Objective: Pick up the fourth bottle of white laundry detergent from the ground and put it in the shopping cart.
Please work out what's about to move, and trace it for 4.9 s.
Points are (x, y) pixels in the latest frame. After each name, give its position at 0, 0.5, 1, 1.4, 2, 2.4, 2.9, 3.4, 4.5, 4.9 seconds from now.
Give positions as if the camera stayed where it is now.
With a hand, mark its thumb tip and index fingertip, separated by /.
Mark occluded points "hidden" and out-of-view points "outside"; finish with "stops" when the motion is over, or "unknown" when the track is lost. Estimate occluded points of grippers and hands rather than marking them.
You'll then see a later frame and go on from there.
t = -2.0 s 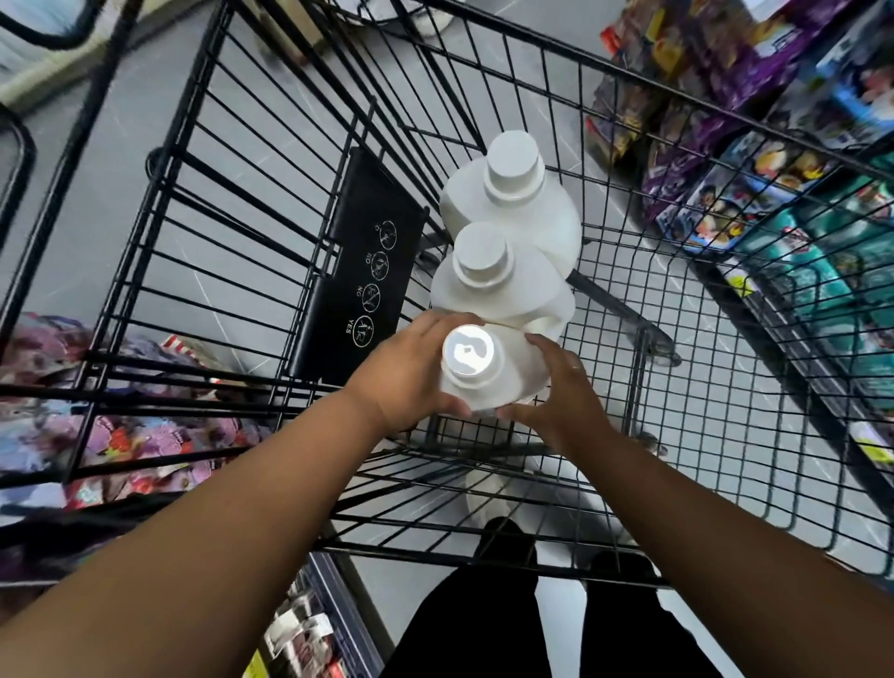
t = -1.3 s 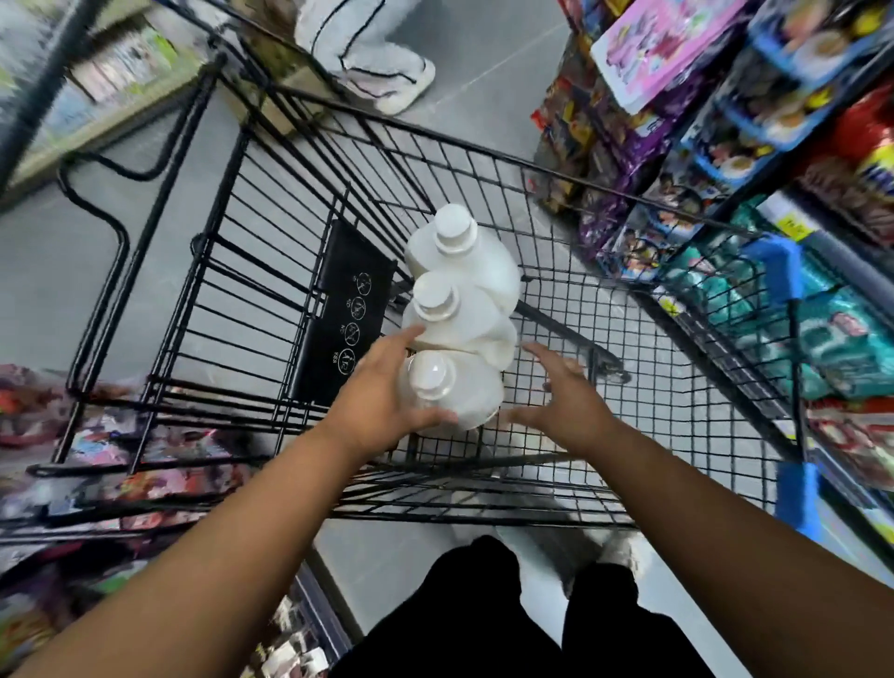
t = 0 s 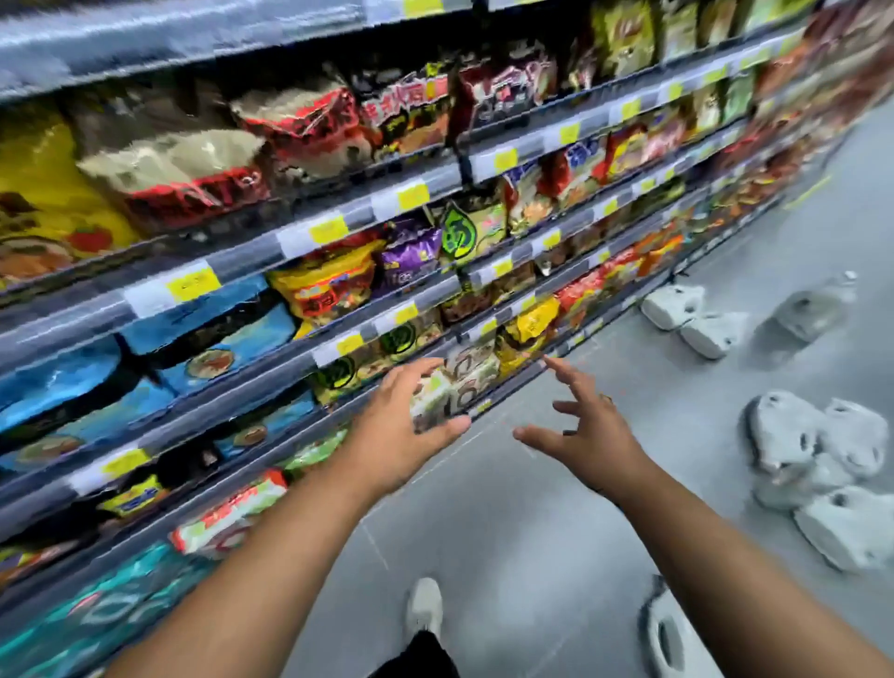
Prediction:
white laundry detergent bottle: (682, 640) (682, 640) (682, 640) (682, 640) (695, 653) (697, 655) (688, 647) (693, 649) outside hidden
left hand: (479, 414)/(458, 354) (753, 388)/(756, 343) outside (822, 588)/(825, 571) (695, 617)/(695, 590) (699, 625)/(700, 596) (695, 624)/(703, 603) (698, 623)/(708, 602) outside unknown
right hand: (522, 425)/(555, 351) (786, 437)/(860, 410) outside (815, 647)/outside outside outside outside outside outside unknown

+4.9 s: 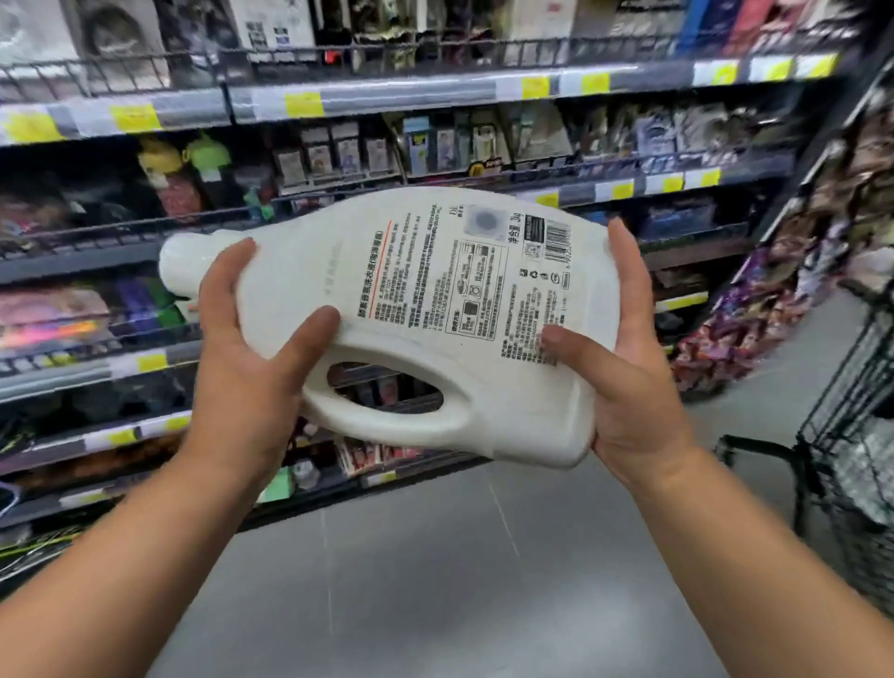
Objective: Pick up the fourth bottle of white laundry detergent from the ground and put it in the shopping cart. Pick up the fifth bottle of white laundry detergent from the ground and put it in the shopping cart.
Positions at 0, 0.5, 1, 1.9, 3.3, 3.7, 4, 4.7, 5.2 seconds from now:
white laundry detergent bottle: (412, 319) outside outside outside outside outside outside hidden hidden
left hand: (331, 318)/(255, 241) outside outside outside outside outside outside unknown
right hand: (543, 338)/(600, 235) outside outside outside outside outside outside unknown

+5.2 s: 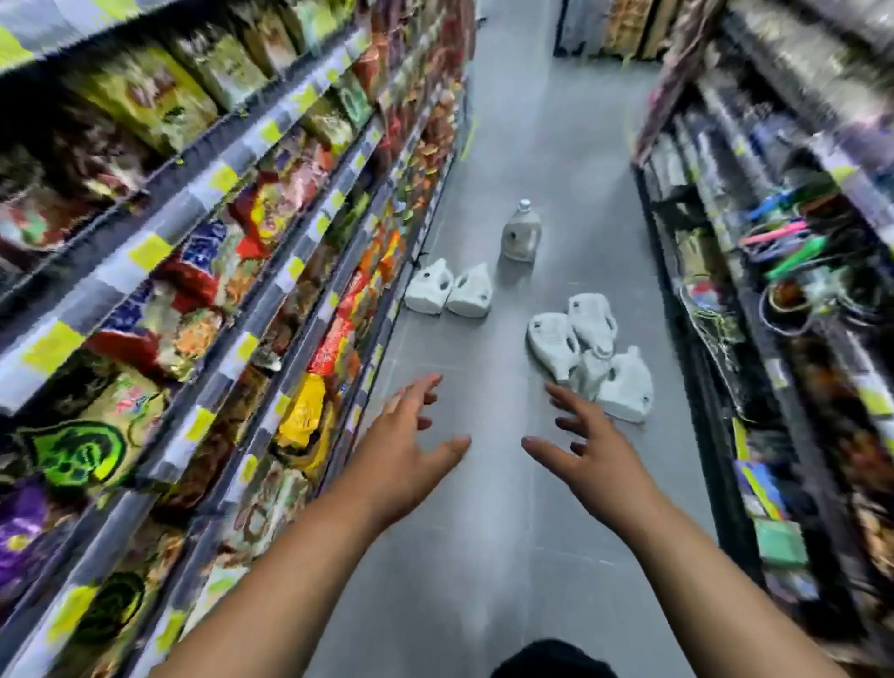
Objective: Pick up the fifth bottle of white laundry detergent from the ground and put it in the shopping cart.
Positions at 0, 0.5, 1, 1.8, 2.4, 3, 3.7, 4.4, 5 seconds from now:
white laundry detergent bottle: (592, 372) (592, 372) (592, 372) (592, 372) (598, 373) (598, 364) (676, 294) outside hidden
left hand: (465, 435)/(440, 371) (623, 288)/(611, 253) (638, 246)/(640, 222) (611, 344)/(622, 339) (616, 361)/(623, 354) (626, 339)/(629, 335) (763, 262)/(780, 259) outside unknown
right hand: (521, 443)/(546, 387) (656, 321)/(680, 292) (649, 283)/(689, 276) (588, 361)/(624, 374) (584, 374)/(615, 387) (596, 357)/(622, 369) (685, 266)/(717, 292) outside unknown

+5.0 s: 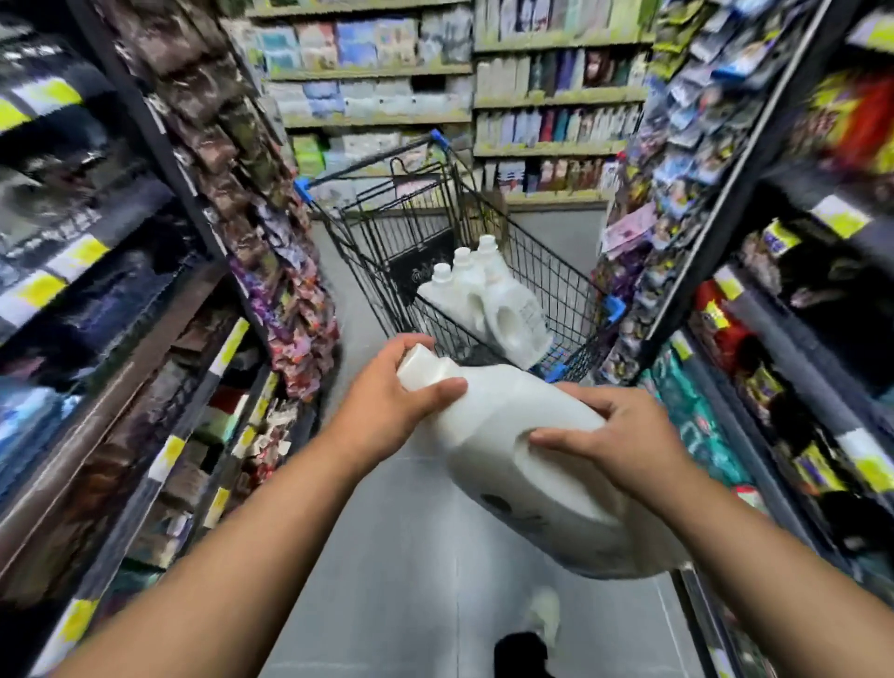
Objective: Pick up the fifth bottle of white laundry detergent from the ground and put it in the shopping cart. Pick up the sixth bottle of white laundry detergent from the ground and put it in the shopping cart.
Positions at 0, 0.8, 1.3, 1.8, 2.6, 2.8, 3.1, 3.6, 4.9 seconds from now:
white laundry detergent bottle: (542, 468) (548, 216) (505, 254) (489, 296) (496, 290) (498, 268) (498, 268) hidden hidden
left hand: (463, 381)/(439, 344) (521, 205)/(509, 184) (497, 259)/(500, 243) (484, 299)/(488, 286) (498, 305)/(508, 292) (534, 288)/(547, 272) (647, 329)/(673, 316) unknown
right hand: (529, 443)/(537, 399) (550, 246)/(556, 222) (508, 294)/(518, 269) (491, 334)/(504, 313) (503, 331)/(531, 321) (541, 322)/(574, 314) (644, 382)/(708, 374) unknown

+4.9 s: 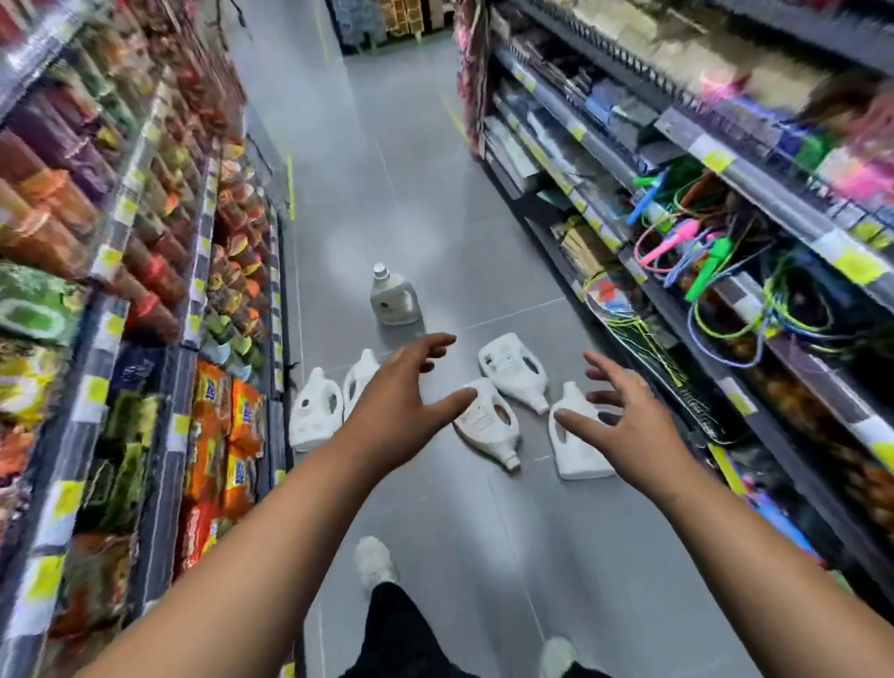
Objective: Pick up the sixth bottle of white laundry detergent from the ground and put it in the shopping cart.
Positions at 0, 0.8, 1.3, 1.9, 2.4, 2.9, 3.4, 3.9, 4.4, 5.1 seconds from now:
white laundry detergent bottle: (487, 422) (487, 422) (487, 422) (486, 420) (489, 410) (515, 341) (593, 283) hidden hidden hidden
left hand: (472, 382)/(455, 329) (483, 307)/(487, 292) (486, 378)/(488, 368) (484, 392)/(493, 382) (481, 383)/(488, 371) (500, 304)/(513, 286) (588, 171)/(659, 108) unknown
right hand: (554, 410)/(577, 349) (500, 365)/(534, 358) (492, 427)/(514, 438) (497, 426)/(517, 445) (511, 415)/(529, 429) (539, 350)/(574, 375) (704, 378)/outside unknown

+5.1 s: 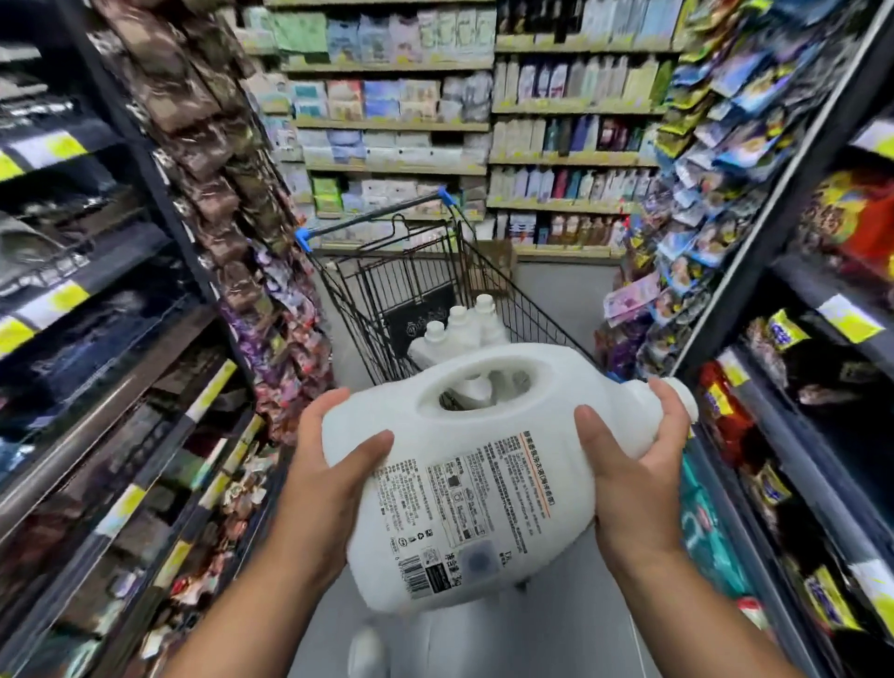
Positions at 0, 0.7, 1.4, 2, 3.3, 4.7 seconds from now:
white laundry detergent bottle: (482, 472) (518, 311) (555, 331) (566, 365) (555, 378) (570, 342)
left hand: (397, 443)/(357, 395) (485, 295)/(479, 278) (533, 327)/(528, 327) (543, 361)/(532, 359) (536, 387)/(540, 383) (638, 416)/(662, 393)
right hand: (580, 412)/(650, 371) (581, 290)/(620, 292) (593, 322)/(634, 320) (589, 356)/(628, 358) (576, 375)/(602, 368) (680, 455)/(744, 463)

